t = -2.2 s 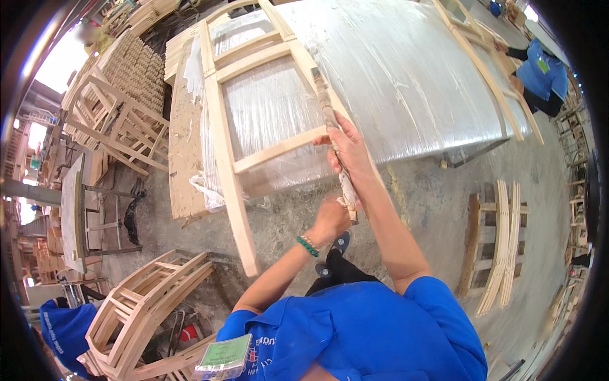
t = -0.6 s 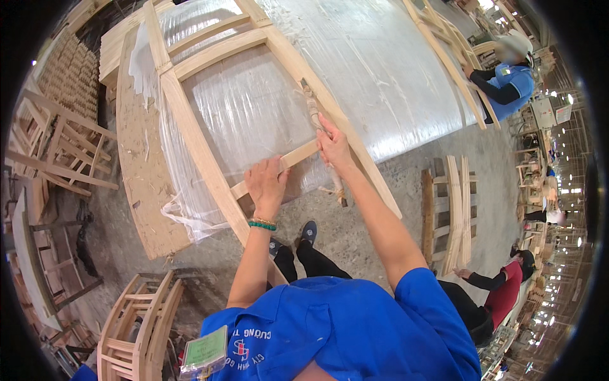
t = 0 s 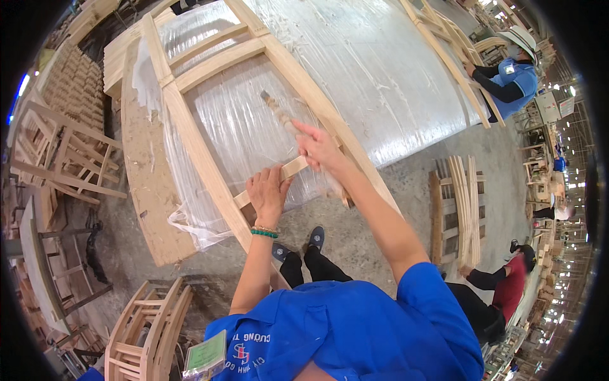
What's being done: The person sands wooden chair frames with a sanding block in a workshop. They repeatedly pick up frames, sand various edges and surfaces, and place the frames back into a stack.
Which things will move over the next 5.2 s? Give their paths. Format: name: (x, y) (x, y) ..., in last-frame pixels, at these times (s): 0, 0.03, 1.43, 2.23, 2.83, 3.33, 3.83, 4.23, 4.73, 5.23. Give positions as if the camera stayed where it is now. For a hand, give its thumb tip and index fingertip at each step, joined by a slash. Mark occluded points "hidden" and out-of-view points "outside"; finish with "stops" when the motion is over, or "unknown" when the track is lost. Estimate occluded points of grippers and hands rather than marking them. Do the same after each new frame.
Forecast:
cloth-wrapped metal scraper: (307, 146) (304, 153) (328, 140) (329, 141) (325, 142) (327, 157) (323, 173) (297, 155) (295, 165) (304, 152)
wooden chair back frame: (221, 63) (212, 67) (211, 61) (215, 59) (210, 60) (209, 64) (211, 77) (227, 67) (238, 61) (235, 61)
left hand: (286, 178)/(277, 167) (284, 178)/(275, 167) (285, 176)/(278, 163) (284, 175)/(276, 163) (284, 176)/(275, 164) (274, 180)/(267, 167) (236, 270)/(230, 271) stops
right hand: (298, 134)/(298, 120) (295, 140)/(294, 126) (321, 127)/(320, 116) (322, 125)/(320, 115) (317, 127)/(317, 115) (329, 159)/(319, 148) (333, 173)/(310, 170) (302, 151)/(286, 157) (297, 164)/(281, 167) (311, 147)/(291, 154)

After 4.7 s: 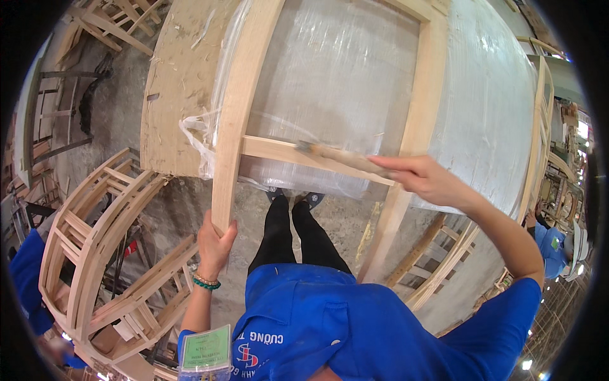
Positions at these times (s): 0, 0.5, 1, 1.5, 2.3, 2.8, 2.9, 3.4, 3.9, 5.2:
cloth-wrapped metal scraper: (385, 170) (403, 165) (353, 148) (395, 159) (450, 173) (474, 213) (472, 217) (488, 262) (448, 262) (99, 368)
wooden chair back frame: (404, 5) (401, 3) (405, 2) (406, 6) outside (412, 3) (417, 10) (523, 116) (534, 109) (534, 109)
wooden chair back frame: (78, 225) (78, 225) (78, 225) (78, 225) (78, 225) (78, 225) (78, 225) (78, 225) (78, 225) (70, 244)
left hand: (234, 222)/(223, 217) (234, 222)/(223, 216) (233, 218)/(221, 214) (234, 222)/(222, 219) (249, 228)/(232, 194) (282, 282)/(259, 227) (283, 289)/(259, 235) (437, 228)/(439, 185) (357, 128)/(360, 111) (45, 298)/(45, 305)
right hand: (389, 173)/(367, 158) (415, 168)/(388, 154) (362, 154)/(341, 141) (402, 157)/(379, 149) (434, 184)/(438, 174) (453, 223)/(446, 208) (452, 230)/(444, 214) (486, 279)/(487, 271) (453, 258)/(453, 244) (71, 192)/(62, 182)

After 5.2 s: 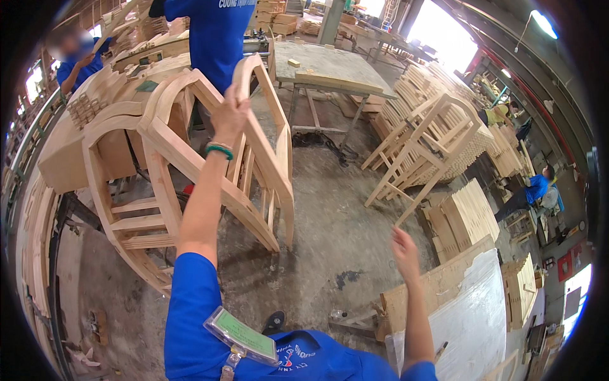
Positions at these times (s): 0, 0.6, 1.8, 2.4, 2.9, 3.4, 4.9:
cloth-wrapped metal scraper: (441, 351) (441, 351) outside outside outside outside outside
wooden chair back frame: (262, 152) (345, 232) (394, 287) (450, 323) (445, 307) (463, 322) (468, 319)
left hand: (250, 97)/(233, 84) (327, 222)/(320, 219) (442, 311)/(434, 305) (454, 348)/(466, 321) (326, 334)/(335, 312) outside/(342, 373) outside
right hand: (396, 245)/(399, 229) (356, 308)/(367, 288) outside outside outside outside outside

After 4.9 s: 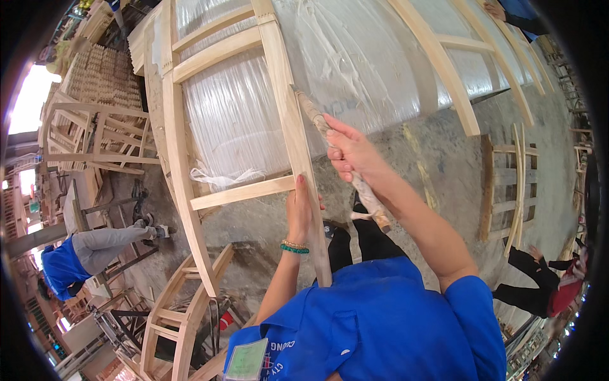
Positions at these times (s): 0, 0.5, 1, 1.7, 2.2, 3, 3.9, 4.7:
cloth-wrapped metal scraper: (340, 157) (340, 150) (338, 143) (334, 143) (328, 137) (304, 145) hidden (393, 271)
wooden chair back frame: (218, 53) (221, 53) (219, 56) (214, 57) (219, 59) (198, 86) (227, 71) (229, 75)
left hand: (297, 176)/(317, 194) (300, 173)/(316, 191) (300, 173)/(315, 186) (295, 172)/(312, 186) (299, 172)/(315, 189) (298, 211)/(305, 213) (340, 223)/(351, 224) (341, 221)/(349, 217)
right hand: (329, 135)/(324, 120) (323, 124)/(316, 110) (318, 118)/(315, 103) (318, 119)/(314, 103) (310, 109)/(309, 95) (287, 116)/(281, 104) unknown

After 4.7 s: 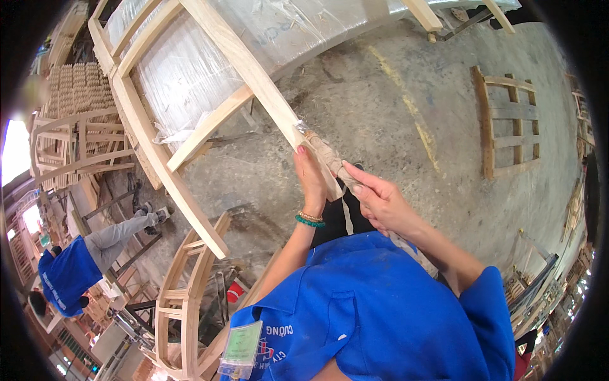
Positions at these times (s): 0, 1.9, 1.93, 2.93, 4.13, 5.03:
cloth-wrapped metal scraper: (366, 195) (407, 130) (412, 129) (385, 138) (192, 176) (175, 131)
wooden chair back frame: (148, 36) (149, 47) (142, 53) (111, 61) (128, 54) (134, 48)
left hand: (294, 145)/(308, 143) (225, 202)/(203, 200) (205, 213)/(180, 217) (287, 186)/(295, 189) (254, 127)/(252, 119) (263, 128)/(260, 117)
right hand: (357, 189)/(345, 168) (397, 115)/(387, 89) (417, 119)/(405, 93) (398, 151)/(377, 108) (166, 174)/(168, 152) (147, 125)/(155, 105)

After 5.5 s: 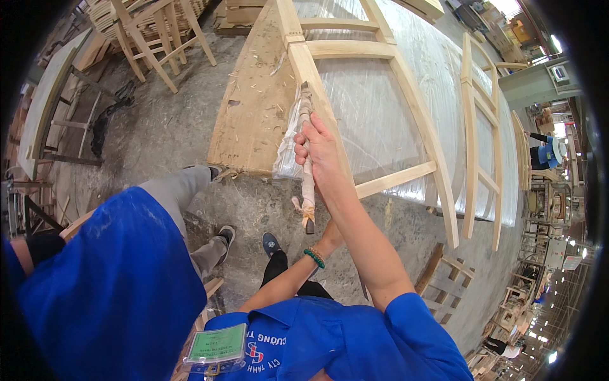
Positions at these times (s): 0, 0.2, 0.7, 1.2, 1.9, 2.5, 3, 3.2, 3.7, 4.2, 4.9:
cloth-wrapped metal scraper: (307, 154) (311, 150) (311, 145) (307, 147) (289, 224) (380, 298) (374, 318) (368, 316) (362, 313) (361, 311) (367, 306)
wooden chair back frame: (349, 50) (348, 48) (351, 49) (351, 50) (346, 46) (364, 78) (376, 142) (373, 143) (378, 165) (381, 170) (382, 158)
left hand: (359, 223)/(356, 209) (358, 222)/(355, 207) (360, 219)/(358, 208) (360, 225)/(359, 216) (357, 208)/(346, 197) (373, 267)/(368, 254) (373, 281)/(374, 267) (371, 278)/(371, 263) (368, 284)/(372, 271) (367, 283)/(371, 271) (371, 279)/(374, 267)
right hand: (304, 122)/(311, 112) (308, 115)/(311, 108) (307, 113)/(313, 103) (305, 116)/(311, 108) (276, 209)/(270, 186) (385, 292)/(383, 271) (375, 310)/(374, 290) (369, 307)/(370, 286) (363, 299)/(364, 279) (363, 296)/(363, 277) (369, 294)/(369, 275)

